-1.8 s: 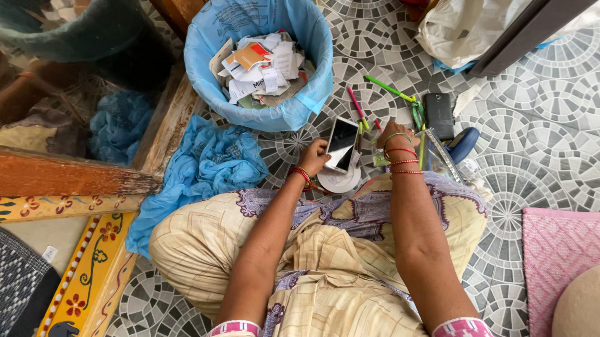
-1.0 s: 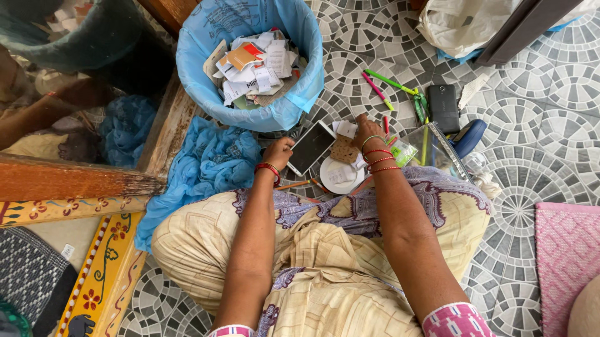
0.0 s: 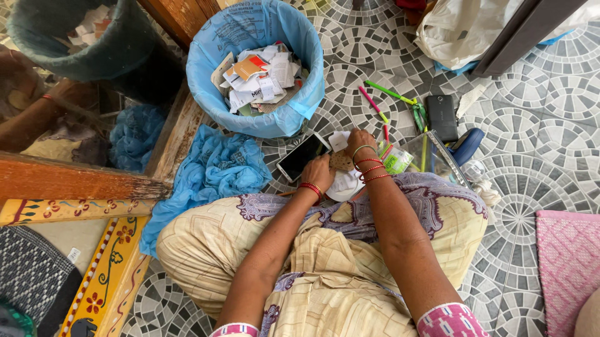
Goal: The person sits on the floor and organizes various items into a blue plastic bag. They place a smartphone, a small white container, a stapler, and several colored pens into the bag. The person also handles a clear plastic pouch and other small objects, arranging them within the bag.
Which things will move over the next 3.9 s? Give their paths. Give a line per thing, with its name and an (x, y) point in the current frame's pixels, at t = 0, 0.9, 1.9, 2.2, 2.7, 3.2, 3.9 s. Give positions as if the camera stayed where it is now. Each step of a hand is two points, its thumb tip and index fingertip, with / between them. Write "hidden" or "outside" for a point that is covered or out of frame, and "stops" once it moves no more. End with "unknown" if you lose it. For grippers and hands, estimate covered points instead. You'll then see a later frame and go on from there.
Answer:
brown cardboard piece with white tag: (341, 160) (334, 139) (256, 113) stops
white paper scrap: hidden (335, 166) (342, 146) (342, 153) (334, 104) (255, 95) (255, 95)
blue plastic bag: (236, 164) (236, 164) (236, 164) (236, 164) (236, 164) (228, 165) (268, 180)
left hand: (334, 170)/(328, 160) (322, 126)/(320, 105) (337, 188)/(339, 170) (337, 188)/(338, 168) (254, 156)/(250, 155) (264, 173)/(267, 167) (221, 166)/(226, 162)
right hand: (346, 153)/(354, 139) (354, 118)/(351, 108) (343, 154)/(341, 130) (343, 158)/(346, 141) (347, 104)/(352, 100) (297, 164)/(293, 149) (280, 194)/(273, 162)

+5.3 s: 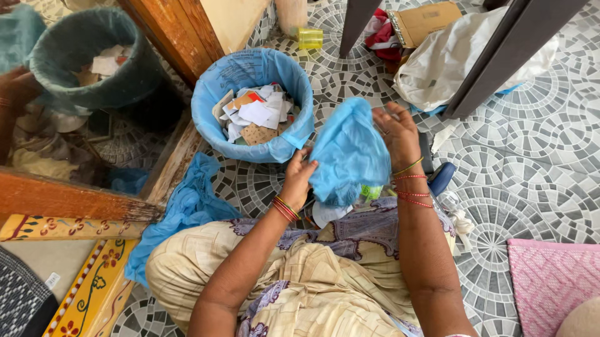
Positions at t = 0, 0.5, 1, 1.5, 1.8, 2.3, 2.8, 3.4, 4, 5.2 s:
blue plastic bag: (349, 154) (330, 177) (348, 180) (337, 187) (354, 183) (332, 189) (346, 182) (326, 195) (320, 198) (297, 203)
left hand: (316, 163)/(316, 150) (321, 163)/(313, 146) (321, 152)/(326, 146) (327, 165)/(309, 136) (336, 179)/(333, 163) (312, 148)/(313, 145) (312, 168)/(310, 163) (298, 177)/(306, 168) (295, 186)/(272, 156) (268, 196)/(259, 167)
right hand: (383, 117)/(384, 104) (345, 151)/(346, 145) (372, 131)/(377, 125) (355, 158)/(355, 153) (364, 151)/(359, 144) (352, 164)/(345, 154) (377, 149)/(373, 147) (357, 158)/(352, 148) (338, 189)/(332, 158) (319, 212)/(315, 171)

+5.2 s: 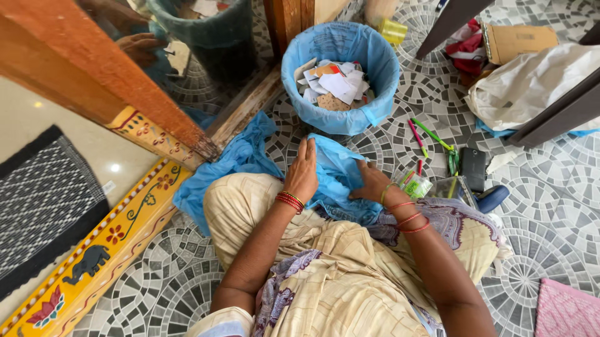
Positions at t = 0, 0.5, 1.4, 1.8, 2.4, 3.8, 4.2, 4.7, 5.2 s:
blue plastic bag: (337, 180) (316, 188) (337, 211) (362, 201) (378, 198) (361, 109) (346, 127) (334, 118) (356, 72)
left hand: (309, 166)/(309, 137) (299, 183)/(298, 150) (328, 249)/(351, 229) (218, 195)/(217, 182) (280, 187)/(280, 175) (255, 195)/(254, 183) (291, 150)/(279, 125) (300, 99)/(302, 88) (280, 40)/(291, 27)
right hand: (351, 197)/(357, 157) (334, 228)/(333, 183) (345, 221)/(343, 218) (379, 204)/(375, 202) (395, 198)/(394, 191) (372, 92)/(376, 83) (349, 119)/(356, 114) (351, 138)/(345, 115) (400, 54)/outside

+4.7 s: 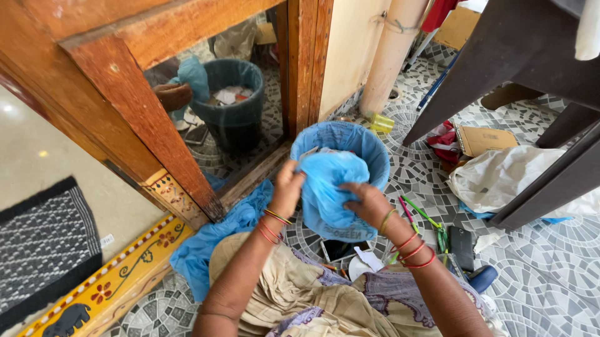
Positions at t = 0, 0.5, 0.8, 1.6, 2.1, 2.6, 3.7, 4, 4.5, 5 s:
blue plastic bag: (332, 190) (350, 155) (342, 154) (354, 134) (337, 167) (337, 166) (337, 164) (340, 165) (352, 161) (437, 167)
left hand: (304, 174)/(306, 165) (292, 130)/(300, 122) (308, 132)/(305, 114) (301, 128)/(295, 120) (297, 139)/(302, 134) (302, 142)/(298, 118) (348, 196)/(333, 201) (317, 164)/(311, 140) (310, 149)/(319, 137) (402, 180)/(410, 153)
right hand: (346, 207)/(341, 188) (383, 144)/(399, 109) (361, 151)/(375, 116) (383, 125)/(397, 74) (358, 162)/(382, 124) (364, 155)/(385, 118) (341, 163)/(339, 149) (360, 162)/(365, 145) (382, 149)/(377, 147) (469, 156)/(470, 142)

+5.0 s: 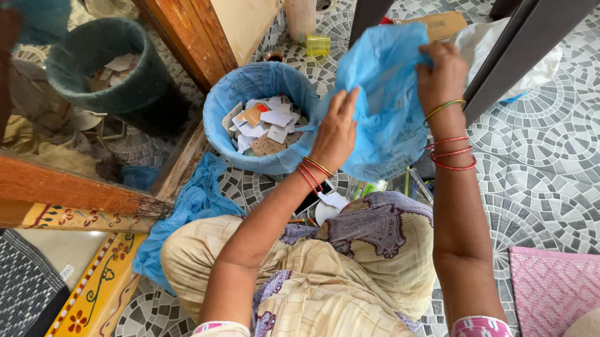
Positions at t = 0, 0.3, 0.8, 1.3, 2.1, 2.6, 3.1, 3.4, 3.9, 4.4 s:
white smartphone: (311, 198) hidden hidden hidden (306, 190) (321, 193) (348, 135) (347, 128) (341, 135) (341, 135)
blue plastic bag: (382, 101) (355, 142) (350, 150) (340, 141) (349, 148) (349, 148) (346, 137) (353, 134) (348, 135) (349, 131)
left hand: (353, 121)/(354, 88) (330, 158)/(334, 132) (323, 168)/(322, 144) (321, 170)/(324, 157) (308, 192)/(300, 184) (322, 189)/(316, 187) (330, 158)/(323, 150) (330, 162)/(324, 153) (329, 178)/(324, 158) (325, 196)/(319, 192)
right hand: (424, 70)/(423, 52) (374, 116)/(371, 103) (368, 139)/(363, 120) (358, 138)/(356, 123) (316, 228)/(320, 218) (330, 190)/(331, 184) (346, 147)/(356, 141) (337, 155)/(343, 146) (341, 164)/(344, 156) (346, 186)/(345, 184)

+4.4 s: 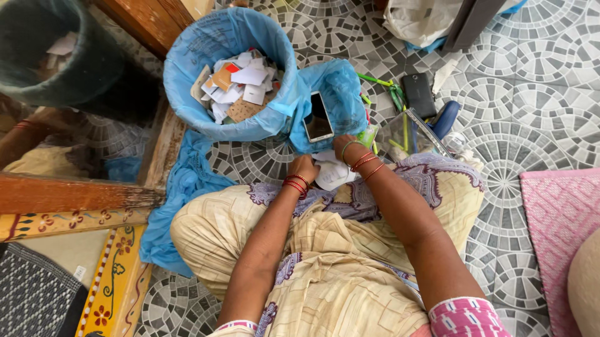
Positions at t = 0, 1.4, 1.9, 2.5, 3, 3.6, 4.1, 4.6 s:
round white container: (333, 173) (338, 106) (341, 108) (335, 117) (337, 112) (327, 107) stops
dark blue stapler: (445, 119) (445, 119) (445, 119) (445, 119) (445, 119) (445, 119) (440, 124) (436, 128)
left hand: (318, 167)/(311, 163) (323, 143)/(321, 141) (322, 140)/(323, 133) (323, 132)/(322, 125) (326, 144)/(313, 121) (324, 144)/(320, 128) (371, 162)/(377, 152) (418, 141)/(424, 121)
right hand: (340, 151)/(339, 149) (350, 103)/(347, 100) (346, 101)/(343, 103) (340, 109)/(339, 111) (344, 108)/(349, 104) (353, 109)/(356, 96) (407, 116)/(409, 114) (436, 115)/(458, 107)

